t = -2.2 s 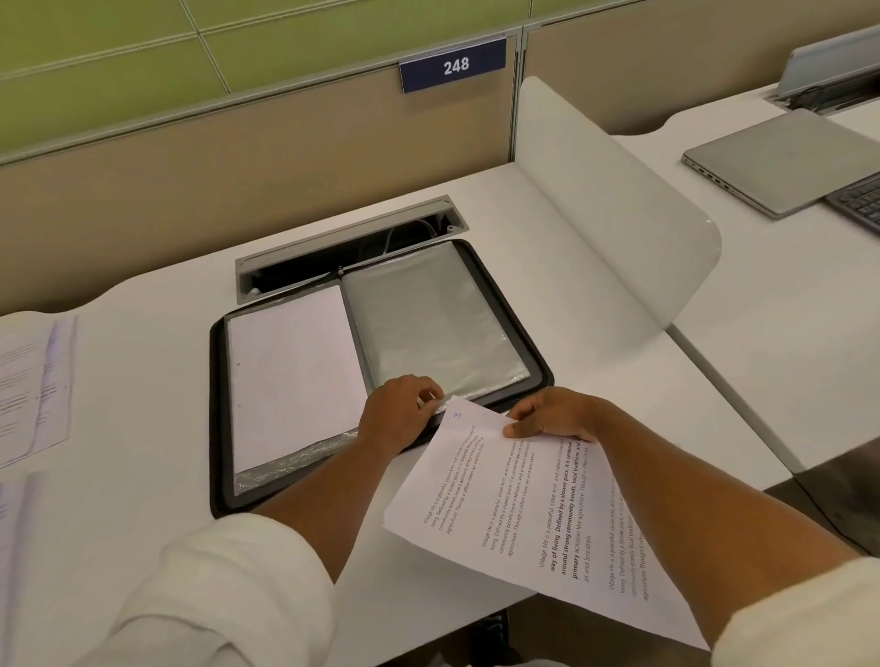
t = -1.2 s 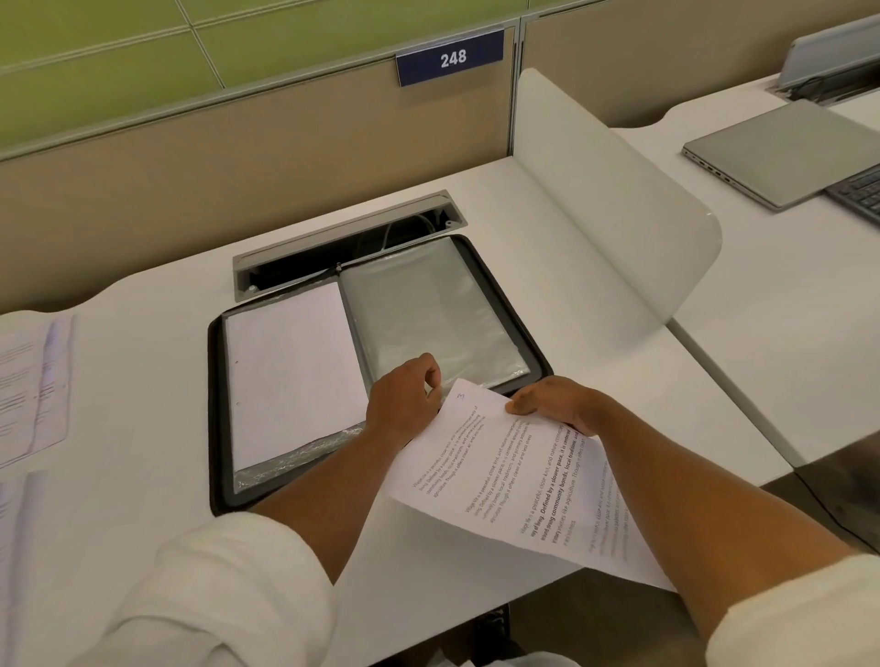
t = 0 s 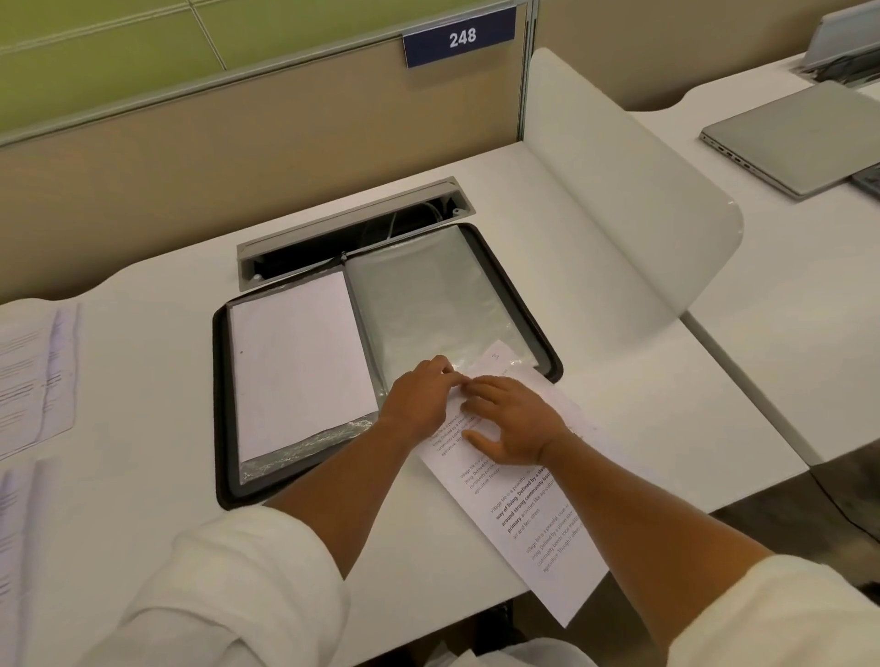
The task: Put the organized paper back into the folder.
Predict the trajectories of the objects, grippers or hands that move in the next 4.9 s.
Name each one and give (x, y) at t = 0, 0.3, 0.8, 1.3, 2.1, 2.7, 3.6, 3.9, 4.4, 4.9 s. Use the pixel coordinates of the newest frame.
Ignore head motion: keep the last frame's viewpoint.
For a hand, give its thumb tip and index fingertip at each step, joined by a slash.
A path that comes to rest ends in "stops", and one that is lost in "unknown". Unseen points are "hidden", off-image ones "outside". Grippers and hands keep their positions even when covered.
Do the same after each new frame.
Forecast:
printed paper sheet: (529, 474) (504, 470) (488, 450) (473, 428) (461, 408) (456, 374) (430, 323) (427, 319) (423, 305) (426, 303)
left hand: (443, 389)/(470, 373) (433, 382)/(443, 361) (417, 387)/(408, 365) (402, 399)/(395, 401) (404, 403)/(396, 403) (414, 398)/(403, 397) (413, 396)/(406, 397) (411, 394)/(404, 397) (418, 387)/(409, 377) (419, 370)/(411, 371)
right hand: (465, 433)/(463, 408) (455, 423)/(456, 378) (417, 419)/(421, 378) (406, 400)/(416, 359) (394, 397)/(388, 375) (420, 381)/(425, 359) (424, 372)/(429, 348) (430, 371)/(441, 364) (421, 369)/(427, 343) (474, 365)/(484, 381)

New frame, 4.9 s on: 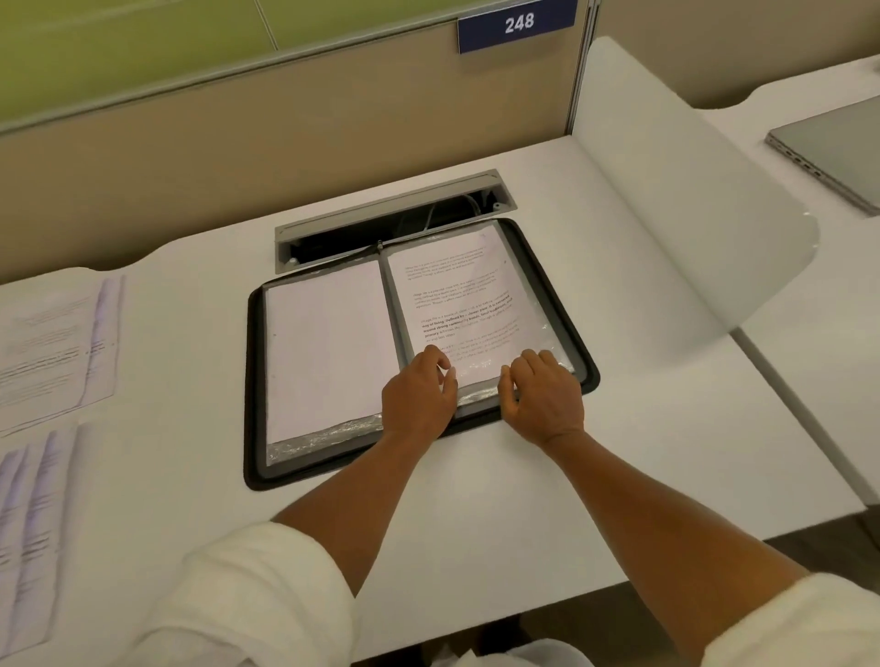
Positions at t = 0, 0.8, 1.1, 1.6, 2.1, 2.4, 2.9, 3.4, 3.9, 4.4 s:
printed paper sheet: (465, 300) (459, 309) (425, 295) (341, 311) (341, 333) stops
printed paper sheet: (41, 358) (41, 358) (41, 358) (41, 358) (41, 358) (41, 358) (41, 358) (41, 358) (31, 359) (23, 345)
clear plastic sleeve: (470, 305) (463, 313) (427, 299) (345, 317) (342, 339) stops
left hand: (452, 368)/(444, 368) (458, 384)/(446, 377) (407, 284)/(403, 302) (312, 344)/(310, 339) (222, 422)/(218, 425) (129, 418)/(140, 398) (6, 414)/(1, 411) outside outside outside
right hand: (510, 367)/(518, 384) (515, 328)/(508, 332) (425, 308)/(431, 300) (369, 340)/(370, 318) (302, 369)/(307, 353) (205, 362)/(202, 358) (78, 380)/(83, 367) (56, 392)/(53, 375) (71, 404)/(64, 388) (57, 350)/(84, 346)

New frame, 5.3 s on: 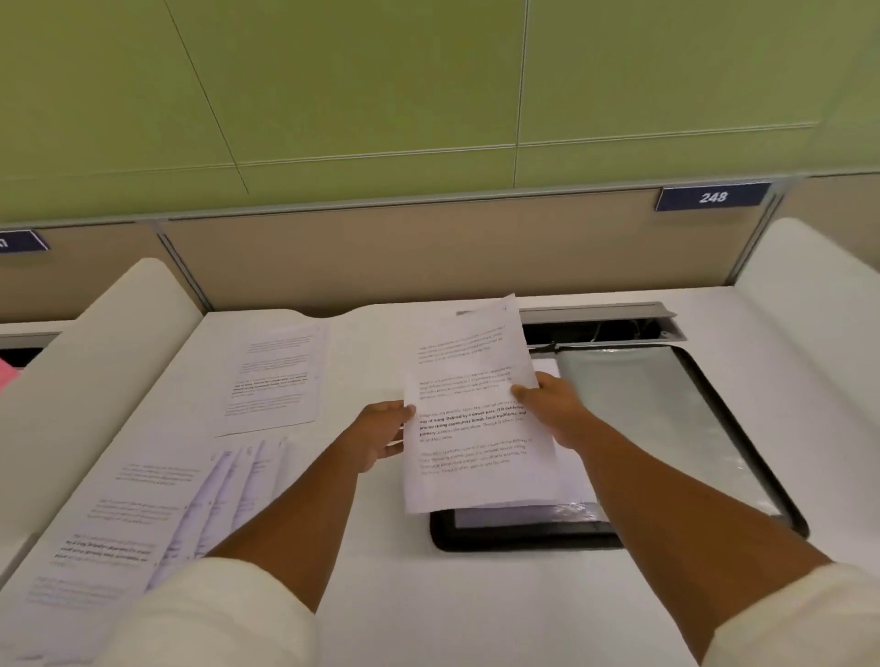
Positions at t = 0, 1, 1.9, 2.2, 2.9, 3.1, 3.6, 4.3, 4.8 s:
printed paper sheet: (474, 410) (660, 529) (746, 666) outside outside outside (730, 597) (744, 645) (747, 639)
clear plastic sleeve: (653, 419) (653, 419) (630, 418) stops
left hand: (414, 411)/(420, 411) (591, 494)/(594, 488) (649, 484)/(660, 483) (686, 520)/(681, 501) (659, 490)/(674, 487) (665, 499)/(675, 490) (695, 498)/(702, 505) (676, 489)/(684, 484) (653, 498)/(670, 479)
right hand: (515, 388)/(511, 383) (703, 466)/(699, 476) (755, 557)/(752, 564) (770, 569)/(756, 560) (768, 560)/(763, 568) (765, 554)/(765, 572) (764, 545)/(764, 560) (739, 517)/(748, 518) (708, 550)/(679, 502)

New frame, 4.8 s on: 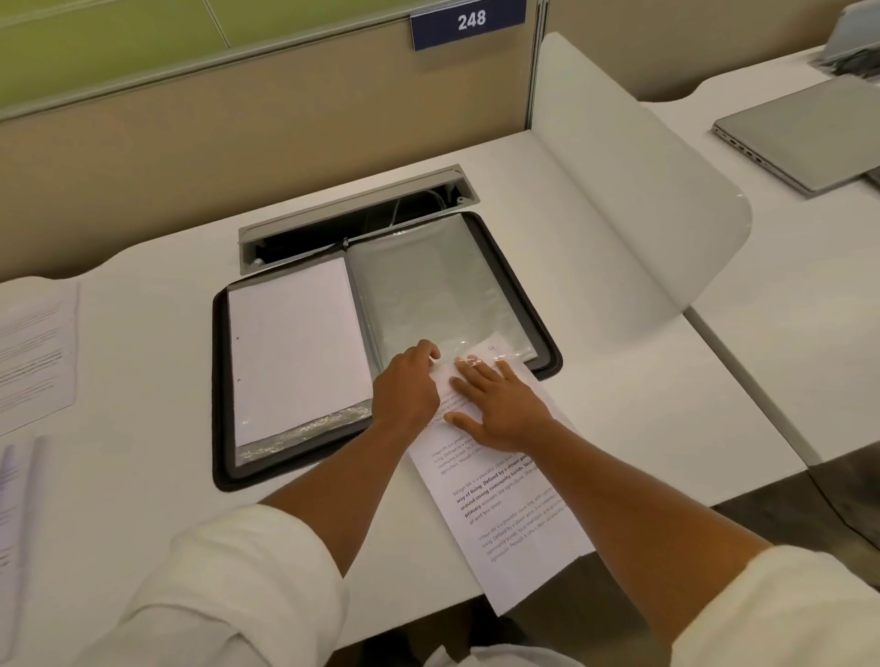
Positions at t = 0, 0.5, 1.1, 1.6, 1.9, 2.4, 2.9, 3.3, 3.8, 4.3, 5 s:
printed paper sheet: (506, 470) (482, 447) (469, 431) (471, 415) (471, 405) (458, 378) (445, 343) (433, 313) (431, 300) (428, 291) (432, 293)
left hand: (420, 377)/(435, 354) (411, 367)/(408, 353) (401, 379)/(400, 369) (410, 382)/(410, 373) (411, 384)/(406, 375) (412, 387)/(408, 376) (412, 384)/(409, 375) (411, 386)/(410, 375) (418, 385)/(410, 371) (421, 371)/(419, 370) (421, 368)/(415, 372)
right hand: (451, 413)/(451, 371) (436, 387)/(451, 348) (404, 390)/(408, 356) (416, 383)/(415, 377) (430, 382)/(438, 371) (437, 382)/(445, 372) (435, 363)/(438, 345) (435, 352)/(437, 331) (434, 350)/(442, 346) (448, 361)/(453, 357) (498, 307)/(510, 329)

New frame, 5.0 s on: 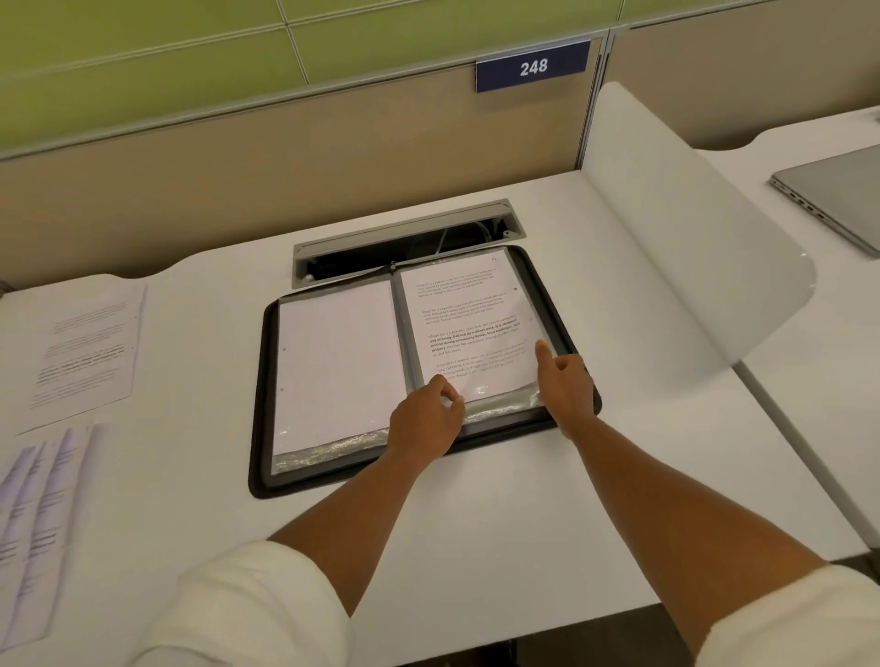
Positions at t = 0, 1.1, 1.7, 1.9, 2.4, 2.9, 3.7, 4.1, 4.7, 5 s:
printed paper sheet: (474, 323) (351, 328) (332, 353) stops
printed paper sheet: (85, 358) (85, 358) (85, 358) (85, 358) (85, 358) (85, 358) (107, 326) (186, 314) (337, 339) (413, 380)
clear plastic sleeve: (478, 330) (359, 334) (333, 365) stops
left hand: (459, 398)/(453, 400) (332, 350)/(325, 348) (210, 401)/(211, 388) (150, 392)/(152, 385) (36, 404)/(27, 403) (46, 407)/outside (28, 383)/(26, 370) (100, 369)/(106, 351) (252, 327)/(258, 321) (334, 357)/(338, 349)
right hand: (541, 345)/(550, 367) (380, 354)/(378, 347) (274, 380)/(275, 372) (210, 376)/(215, 359) (116, 392)/(111, 370) (109, 407)/(102, 384) (125, 343)/(174, 330) (195, 313)/(205, 305) (353, 317)/(354, 310) (438, 343)/(436, 345)

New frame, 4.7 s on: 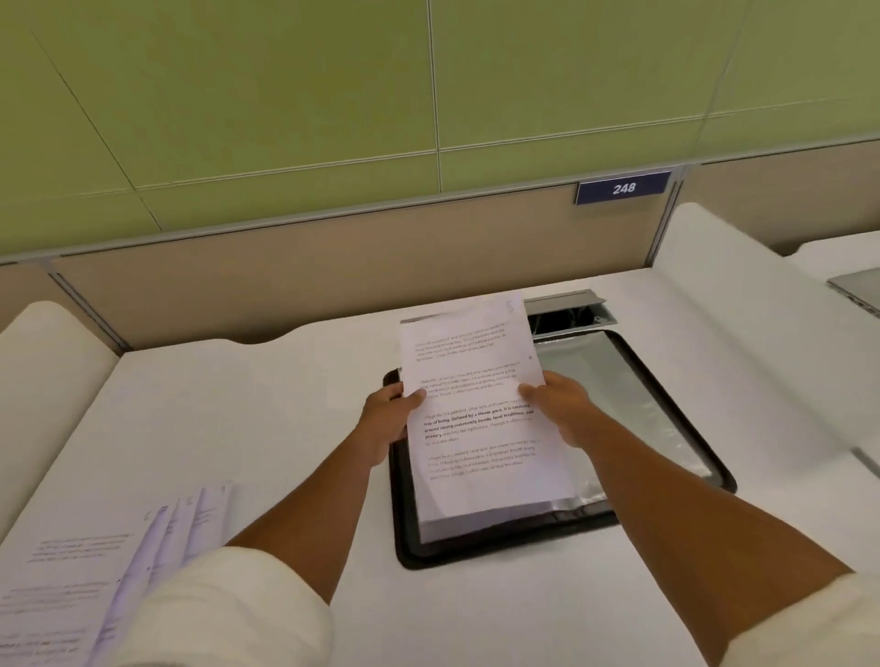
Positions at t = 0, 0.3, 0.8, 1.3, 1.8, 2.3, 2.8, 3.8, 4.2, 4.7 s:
printed paper sheet: (478, 408) (554, 451) (620, 510) (678, 572) (732, 630) (735, 630) (736, 628) (722, 613) (710, 597) (717, 592)
clear plastic sleeve: (626, 406) (626, 406) (626, 406) (626, 406) (567, 402) (567, 402) (569, 400) (566, 398) stops
left hand: (424, 394)/(419, 389) (494, 425)/(495, 418) (565, 496)/(568, 483) (589, 470)/(581, 485) (634, 495)/(619, 473) (619, 471)/(622, 477) (612, 474)/(621, 478) (649, 487)/(643, 460) (664, 494)/(660, 473) (652, 502)/(652, 469)
right hand: (522, 389)/(518, 382) (601, 417)/(598, 418) (668, 454)/(663, 460) (708, 484)/(702, 493) (712, 514)/(712, 524) (712, 515)/(714, 525) (714, 514)/(713, 522) (725, 509)/(724, 519) (732, 500)/(729, 514) (666, 524)/(655, 503)

